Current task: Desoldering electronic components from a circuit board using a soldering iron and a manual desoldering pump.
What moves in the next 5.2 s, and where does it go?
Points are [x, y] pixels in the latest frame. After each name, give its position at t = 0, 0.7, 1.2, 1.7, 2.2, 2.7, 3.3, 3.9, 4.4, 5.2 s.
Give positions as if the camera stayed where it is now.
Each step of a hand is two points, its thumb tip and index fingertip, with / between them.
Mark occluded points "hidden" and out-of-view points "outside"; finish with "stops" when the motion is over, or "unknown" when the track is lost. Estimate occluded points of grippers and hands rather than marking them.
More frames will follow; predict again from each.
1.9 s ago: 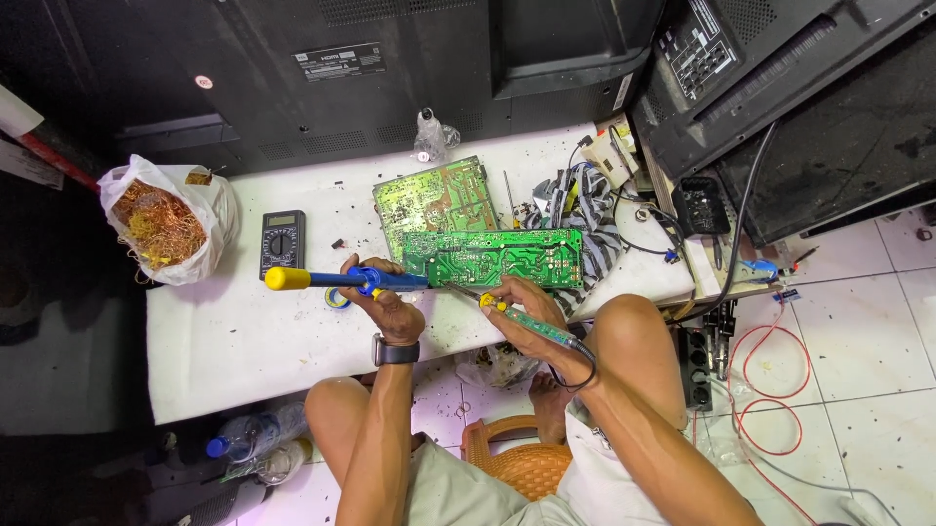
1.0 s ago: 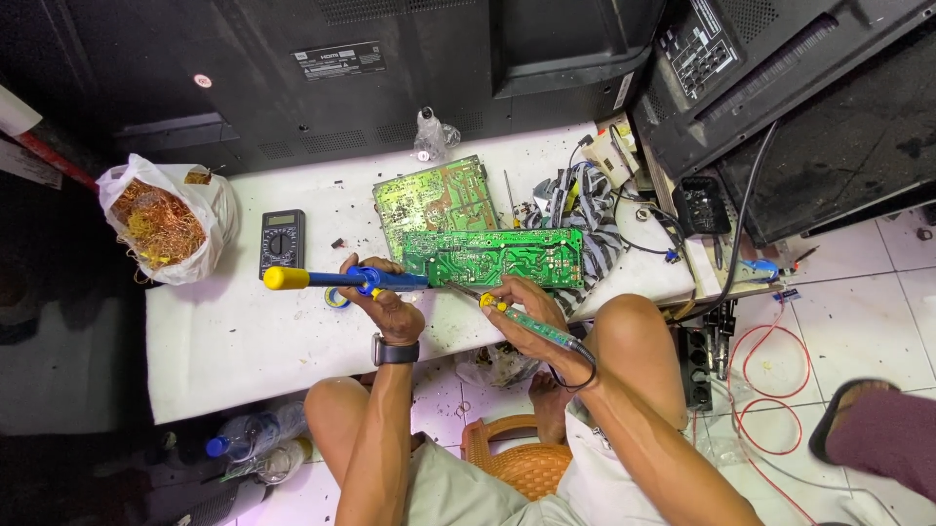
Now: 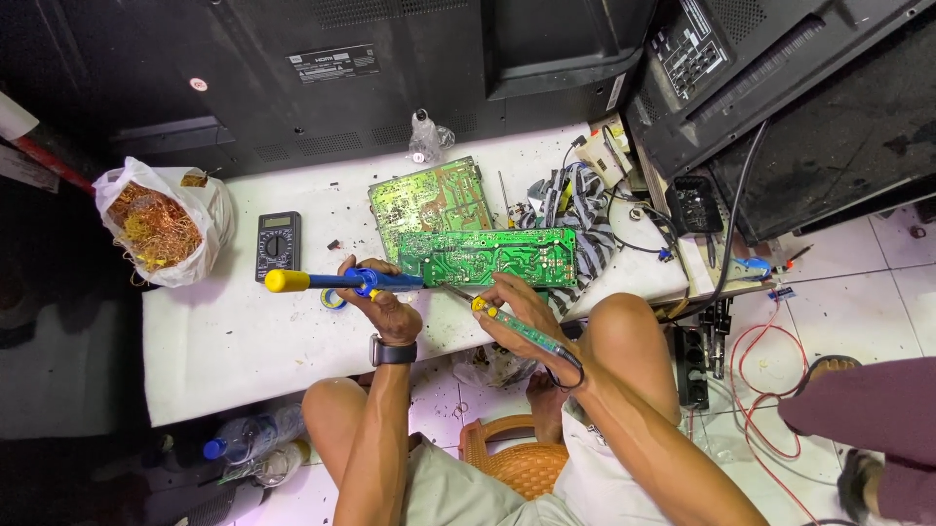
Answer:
blue and yellow desoldering pump: [357, 281] [358, 283] [353, 281] [352, 282] [355, 280] [359, 274] [351, 307] [401, 295] [451, 341] [445, 330]
green and yellow soldering iron: [506, 319] [510, 307] [511, 311] [511, 311] [510, 310] [510, 311] [532, 307] [544, 283] [525, 284] [495, 285]
left hand: [380, 296]/[351, 258] [382, 298]/[352, 260] [379, 297]/[349, 259] [376, 296]/[347, 258] [376, 295]/[349, 258] [382, 291]/[357, 252] [381, 318]/[342, 281] [434, 302]/[409, 280] [455, 343]/[462, 328] [475, 321]/[478, 314]
right hand: [479, 313]/[484, 300] [480, 304]/[487, 288] [480, 308]/[489, 294] [481, 309]/[490, 294] [480, 307]/[489, 293] [481, 306]/[488, 292] [501, 296]/[505, 290] [521, 266]/[526, 256] [499, 271]/[498, 267] [468, 271]/[469, 270]

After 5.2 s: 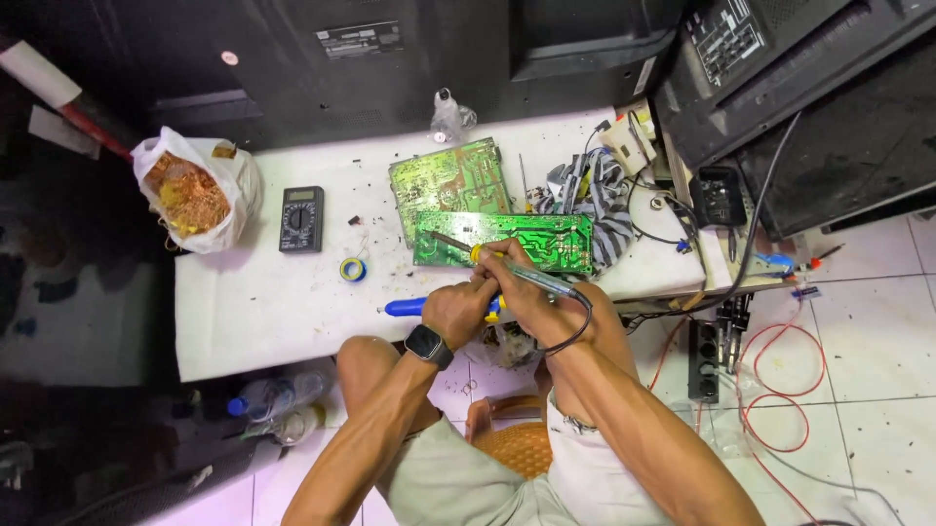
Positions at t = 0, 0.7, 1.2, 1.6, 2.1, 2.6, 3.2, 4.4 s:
blue and yellow desoldering pump: [456, 307] [431, 269] [416, 247] stops
green and yellow soldering iron: [507, 266] [566, 263] [526, 284] stops
left hand: [486, 300]/[490, 293] [444, 274]/[435, 261] [440, 260]/[415, 239] stops
right hand: [482, 251]/[483, 250] [547, 241]/[549, 238] [497, 276]/[504, 261] stops

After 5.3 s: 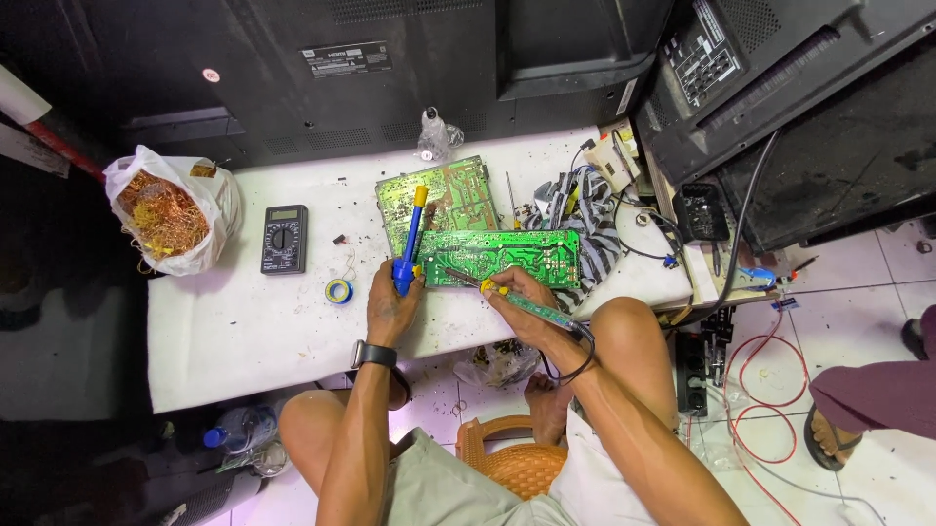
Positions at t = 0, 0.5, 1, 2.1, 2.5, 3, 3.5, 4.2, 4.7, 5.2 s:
blue and yellow desoldering pump: [404, 269] [404, 269] [403, 269] [400, 273] [400, 273] [401, 273] [385, 276] stops
green and yellow soldering iron: [515, 298] [516, 298] [519, 296] [522, 289] [522, 290] [519, 291] [521, 291] [518, 293] [514, 270] [515, 279]
left hand: [421, 281]/[400, 263] [422, 282]/[401, 263] [422, 281]/[399, 262] [424, 285]/[399, 267] [424, 283]/[399, 267] [422, 283]/[399, 268] [406, 277]/[388, 268] [405, 283]/[385, 271] stops
right hand: [486, 294]/[492, 280] [487, 291]/[492, 280] [486, 291]/[492, 280] [488, 284]/[490, 276] [489, 284]/[491, 277] [485, 285]/[486, 278] [488, 285]/[491, 279] [489, 287]/[491, 277] [479, 274]/[480, 263] [486, 279]/[487, 268]

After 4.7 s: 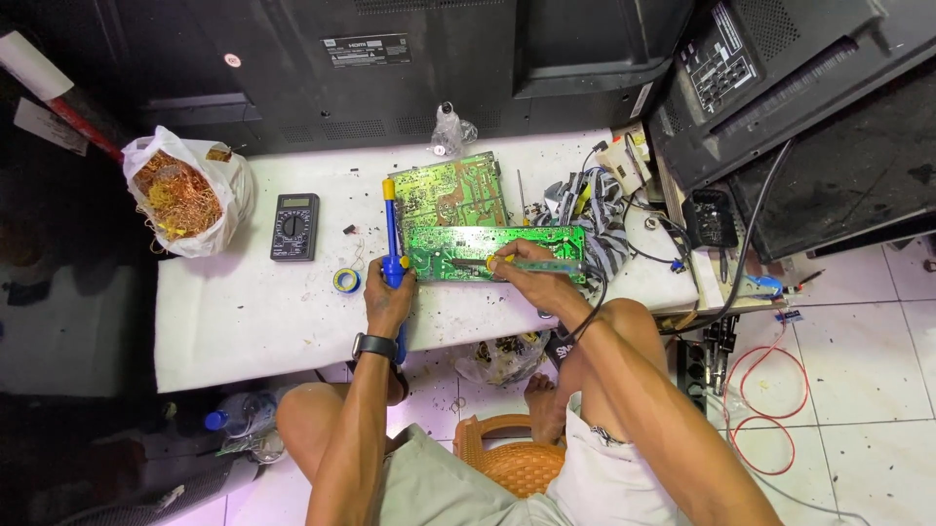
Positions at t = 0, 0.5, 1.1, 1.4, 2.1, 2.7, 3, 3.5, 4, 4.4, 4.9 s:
green and yellow soldering iron: [524, 264] [525, 274] [498, 297] [495, 298] [485, 313] [493, 318] [503, 297] stops
right hand: [489, 267]/[491, 257] [495, 273]/[497, 263] [471, 295]/[473, 280] [470, 300]/[472, 281] [462, 310]/[460, 294] [471, 316]/[472, 300] [474, 295]/[474, 280] [476, 290]/[477, 274] stops

